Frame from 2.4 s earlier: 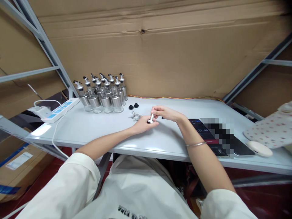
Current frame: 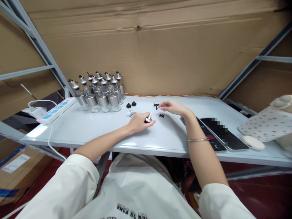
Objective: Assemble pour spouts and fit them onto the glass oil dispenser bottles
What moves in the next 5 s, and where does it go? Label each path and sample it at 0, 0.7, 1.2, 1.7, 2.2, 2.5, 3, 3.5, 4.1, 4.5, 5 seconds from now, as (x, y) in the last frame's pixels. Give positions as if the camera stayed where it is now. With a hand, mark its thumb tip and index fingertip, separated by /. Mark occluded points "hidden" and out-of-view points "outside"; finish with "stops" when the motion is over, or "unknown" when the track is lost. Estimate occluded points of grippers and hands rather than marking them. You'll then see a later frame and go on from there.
silver metal pour spout: (149, 117) (150, 117) (151, 111) (154, 110) (153, 110) (150, 108) (146, 103) (144, 102) (144, 106) (149, 108) (146, 99)
black rubber stopper: (146, 121) (145, 116) (148, 110) (150, 109) (149, 109) (147, 106) (143, 103) (141, 101) (141, 105) (144, 107) (141, 100)
left hand: (154, 121)/(149, 121) (150, 120)/(147, 114) (148, 113)/(149, 109) (149, 112)/(152, 107) (149, 113)/(147, 107) (148, 107)/(145, 105) (143, 99)/(142, 105) (142, 96)/(139, 104) (142, 99)/(137, 107) (147, 105)/(141, 109) (142, 103)/(142, 99)
right hand: (159, 111)/(158, 110) (150, 116)/(151, 117) (151, 112)/(154, 116) (155, 109)/(158, 114) (152, 110)/(155, 113) (150, 107)/(151, 111) (145, 104)/(146, 108) (144, 104)/(145, 105) (143, 106)/(148, 111) (147, 105)/(155, 111) (159, 91)/(158, 103)

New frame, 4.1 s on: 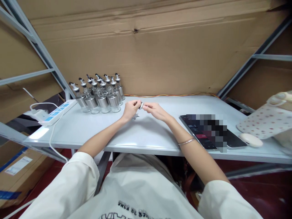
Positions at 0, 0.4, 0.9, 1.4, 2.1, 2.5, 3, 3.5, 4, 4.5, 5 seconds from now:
silver metal pour spout: (142, 106) (146, 108) (144, 100) (146, 104) (141, 104) (141, 102) (145, 101) (141, 114) (140, 117) stops
black rubber stopper: (139, 105) (142, 107) (139, 100) (142, 104) (138, 103) (138, 102) (132, 98) (131, 104) (130, 106) stops
left hand: (141, 100)/(135, 108) (145, 105)/(139, 109) (141, 103)/(141, 99) (141, 107)/(143, 102) (138, 99)/(137, 106) (138, 95)/(136, 106) (132, 99)/(134, 97) (131, 107)/(134, 104) stops
right hand: (142, 106)/(146, 111) (145, 105)/(153, 110) (156, 91)/(156, 103) (145, 102)/(150, 109) (140, 105)/(142, 109) (143, 103)/(143, 105) (147, 102)/(147, 107) (146, 114)/(143, 116) (146, 118)/(142, 115) stops

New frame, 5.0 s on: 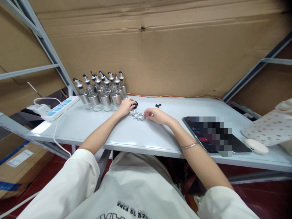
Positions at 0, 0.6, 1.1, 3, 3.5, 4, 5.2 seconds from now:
steel-sleeved glass oil bottle: (84, 99) (84, 99) (84, 99) (83, 103) (106, 119) (152, 134) (152, 136)
silver pour spout with black stopper: (79, 85) (79, 85) (79, 85) (74, 89) (99, 104) (155, 114) (156, 115)
black plastic spout lever: (75, 79) (75, 79) (75, 79) (71, 84) (99, 100) (157, 108) (161, 107)
left hand: (135, 105)/(136, 104) (137, 103)/(137, 106) (142, 113)/(139, 116) (79, 87)/(77, 88) (98, 104)/(101, 105) (155, 122)/(156, 115) (154, 119)/(158, 114)
right hand: (148, 118)/(144, 117) (147, 118)/(143, 117) (144, 121)/(140, 119) (145, 108)/(143, 109) (167, 99)/(159, 95) (152, 120)/(147, 110) (160, 111)/(148, 114)

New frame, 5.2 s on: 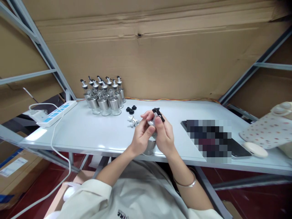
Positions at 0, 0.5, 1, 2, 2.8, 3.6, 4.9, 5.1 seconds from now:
steel-sleeved glass oil bottle: (150, 143) (150, 143) (150, 142) (149, 138) (81, 118) (85, 104) (82, 103) (82, 103)
silver pour spout with black stopper: (154, 121) (155, 119) (155, 118) (167, 118) (168, 130) (160, 133) (147, 136) (146, 138)
black plastic spout lever: (159, 113) (160, 112) (159, 110) (170, 111) (172, 123) (161, 126) (149, 129) (148, 131)
left hand: (152, 126)/(156, 119) (154, 125)/(156, 117) (154, 125)/(156, 113) (151, 126)/(156, 119) (72, 102)/(70, 101) (78, 91)/(77, 91) (154, 148)/(148, 144) (149, 150)/(142, 148)
right hand: (158, 117)/(146, 120) (159, 115)/(145, 118) (158, 111)/(146, 116) (172, 111)/(164, 115) (172, 124)/(165, 127) (162, 127)/(156, 130) (148, 131)/(143, 124) (146, 135)/(143, 124)

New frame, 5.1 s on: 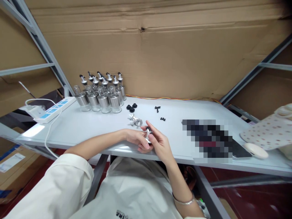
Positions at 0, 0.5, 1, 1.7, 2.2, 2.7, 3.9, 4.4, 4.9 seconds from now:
black plastic spout lever: (150, 130) (150, 133) (155, 135) (164, 105) (162, 109) (158, 111) stops
left hand: (151, 150)/(144, 147) (153, 151)/(144, 147) (154, 157)/(150, 152) (156, 143)/(152, 142) stops
right hand: (148, 133)/(144, 122) (148, 134)/(141, 131) (160, 128)/(152, 134) (166, 103)/(162, 106) (165, 109)/(161, 107) (159, 113)/(155, 111) (160, 110)/(156, 109) (161, 111)/(158, 111) (160, 111)/(157, 109)

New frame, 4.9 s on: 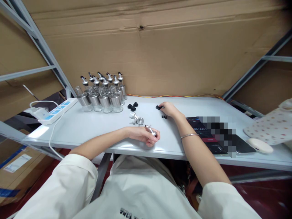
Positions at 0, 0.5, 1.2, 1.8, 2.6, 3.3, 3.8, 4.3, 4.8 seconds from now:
silver pour spout with black stopper: (152, 131) (152, 130) (153, 130) (151, 132) (150, 131) (149, 128) (151, 115) (150, 118) (142, 113)
left hand: (159, 141)/(155, 140) (157, 140)/(155, 136) (160, 133)/(154, 138) (159, 136)/(153, 141) (158, 137)/(150, 138) (156, 133)/(154, 135) (156, 119)/(150, 118) (151, 112)/(149, 117) (145, 104)/(144, 111)
right hand: (161, 109)/(158, 107) (153, 113)/(150, 113) (151, 122)/(154, 124) (148, 126)/(154, 128) (143, 124)/(151, 126) (144, 118)/(154, 122) (148, 110)/(155, 113) (145, 108)/(152, 113) (160, 97)/(164, 99)

